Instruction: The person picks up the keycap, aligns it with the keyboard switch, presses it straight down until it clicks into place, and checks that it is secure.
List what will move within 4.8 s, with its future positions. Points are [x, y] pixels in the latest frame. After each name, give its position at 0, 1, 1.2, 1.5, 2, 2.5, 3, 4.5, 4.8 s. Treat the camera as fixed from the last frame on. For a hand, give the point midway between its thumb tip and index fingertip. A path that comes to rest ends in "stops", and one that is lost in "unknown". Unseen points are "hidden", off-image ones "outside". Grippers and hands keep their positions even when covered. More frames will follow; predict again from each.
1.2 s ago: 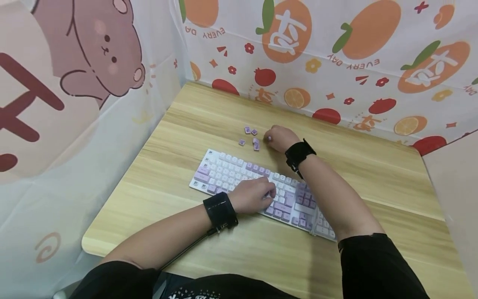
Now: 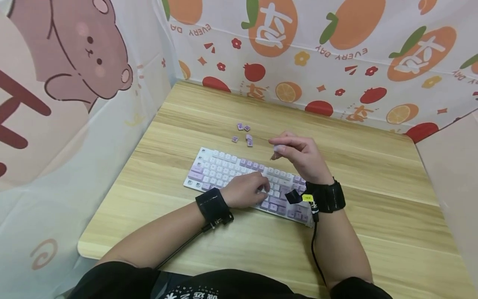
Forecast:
small purple keycap: [277, 149] [274, 166] [262, 173] [236, 180] [198, 188] [199, 187] [201, 186] [224, 193] [224, 193]
left hand: [255, 195] [255, 168] [247, 173] [222, 179] [181, 189] [186, 189] [179, 178] [239, 134] [238, 137]
right hand: [261, 146] [255, 160] [244, 167] [233, 176] [236, 179] stops

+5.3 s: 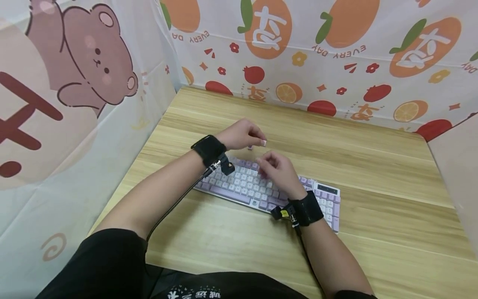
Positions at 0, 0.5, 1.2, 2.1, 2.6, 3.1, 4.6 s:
small purple keycap: [264, 143] [260, 158] [202, 170] [189, 181] stops
left hand: [252, 143] [250, 158] [193, 172] [175, 184] [176, 181] [177, 180] [175, 173]
right hand: [245, 162] [247, 162] [233, 176] [234, 177] [232, 178] [231, 180] [228, 182]

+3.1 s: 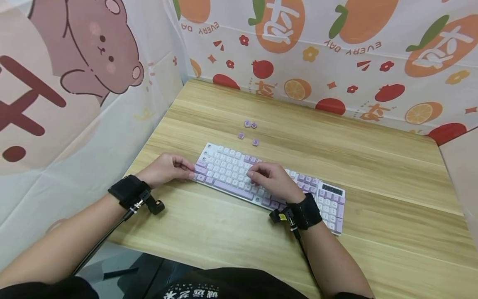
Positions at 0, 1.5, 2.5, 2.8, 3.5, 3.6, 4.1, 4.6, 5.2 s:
small purple keycap: [240, 135] [240, 135] [240, 135] [247, 137] [262, 141] [263, 142] [262, 155] [265, 154] [261, 162]
left hand: [181, 174] [180, 166] [231, 132] [230, 136] [250, 140] [251, 142] [252, 150] [252, 150] [249, 160]
right hand: [236, 176] [233, 178] [234, 177] [234, 178] [238, 172] [240, 169] [254, 155] [255, 155] [251, 159]

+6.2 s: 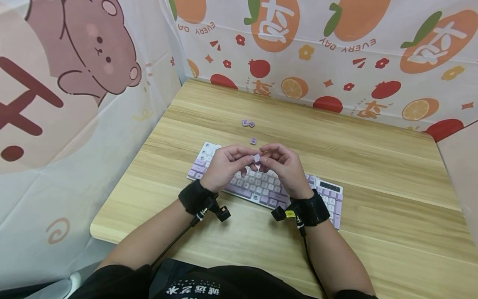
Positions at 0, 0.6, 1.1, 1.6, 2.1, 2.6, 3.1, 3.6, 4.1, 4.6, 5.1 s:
small purple keycap: [257, 158] [249, 163] [203, 146] [204, 150] stops
left hand: [244, 157] [238, 163] [191, 146] [192, 150] [192, 151] [192, 151] [192, 152] [192, 152] [191, 145] stops
right hand: [249, 155] [241, 161] [241, 163] [240, 164] [238, 167] [237, 168] [235, 170] [235, 171] [233, 173] stops

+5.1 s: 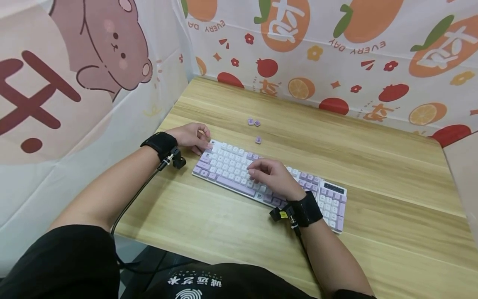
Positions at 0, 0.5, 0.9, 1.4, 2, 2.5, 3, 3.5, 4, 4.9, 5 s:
small purple keycap: [258, 140] [258, 140] [258, 140] [258, 140] [255, 138] [253, 136] [259, 149] [259, 159] [260, 167] [262, 195] [262, 195]
left hand: [197, 143] [196, 145] [197, 143] [197, 144] [195, 144] [195, 144] [195, 141] [229, 152] [250, 169] [249, 198] [249, 198]
right hand: [236, 172] [237, 172] [239, 170] [244, 140] [242, 143] [239, 136] [248, 148] [248, 159] [249, 165] [260, 163] [259, 163]

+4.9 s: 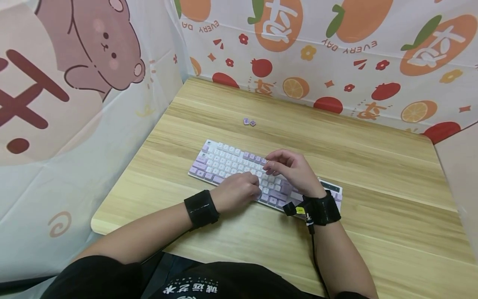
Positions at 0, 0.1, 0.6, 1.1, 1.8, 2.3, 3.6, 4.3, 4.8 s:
left hand: [245, 197] [245, 197] [247, 199] [246, 199] [245, 196] [243, 194] [244, 191] [237, 166] [234, 119]
right hand: [255, 162] [255, 163] [253, 166] [253, 166] [252, 166] [250, 168] [251, 167] [251, 167] [248, 172]

